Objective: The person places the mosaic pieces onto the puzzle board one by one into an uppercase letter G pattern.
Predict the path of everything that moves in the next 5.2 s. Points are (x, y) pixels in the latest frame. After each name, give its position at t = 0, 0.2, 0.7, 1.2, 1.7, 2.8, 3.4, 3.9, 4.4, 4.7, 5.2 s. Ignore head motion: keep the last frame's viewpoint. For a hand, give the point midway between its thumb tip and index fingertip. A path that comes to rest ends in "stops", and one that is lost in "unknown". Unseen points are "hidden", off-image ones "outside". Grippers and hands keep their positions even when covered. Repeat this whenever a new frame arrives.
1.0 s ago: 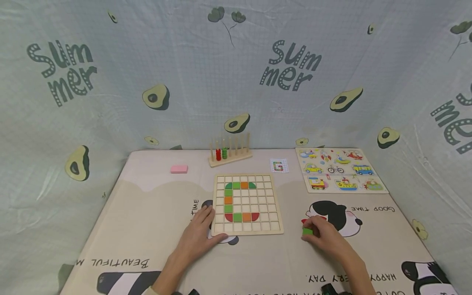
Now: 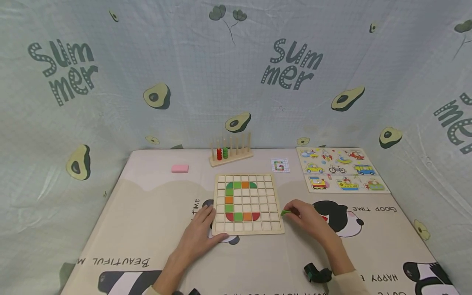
green square mosaic tile: (285, 212) (279, 209) (264, 205) (256, 206) stops
right hand: (281, 214) (275, 212) (261, 206) (253, 206) (252, 208) (268, 206) (283, 213) (293, 217) (300, 222) stops

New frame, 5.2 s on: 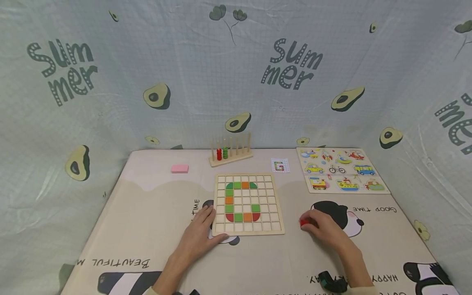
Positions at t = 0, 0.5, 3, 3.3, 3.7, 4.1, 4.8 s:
red quarter-circle mosaic tile: (304, 221) (294, 215) (254, 200) stops
right hand: (297, 224) (289, 215) (252, 201) (255, 199) (263, 199) (277, 201) (298, 206)

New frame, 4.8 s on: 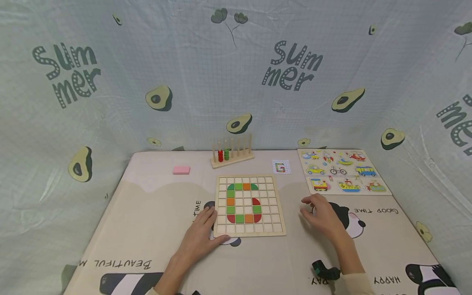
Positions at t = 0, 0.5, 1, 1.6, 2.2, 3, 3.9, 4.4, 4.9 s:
red quarter-circle mosaic tile: (325, 222) (325, 222) (324, 220) (324, 217) (302, 209) (273, 198) (252, 200) (248, 201) (247, 202)
right hand: (299, 207) (312, 215) (317, 221) (317, 218) (299, 210) (270, 199) (247, 199) stops

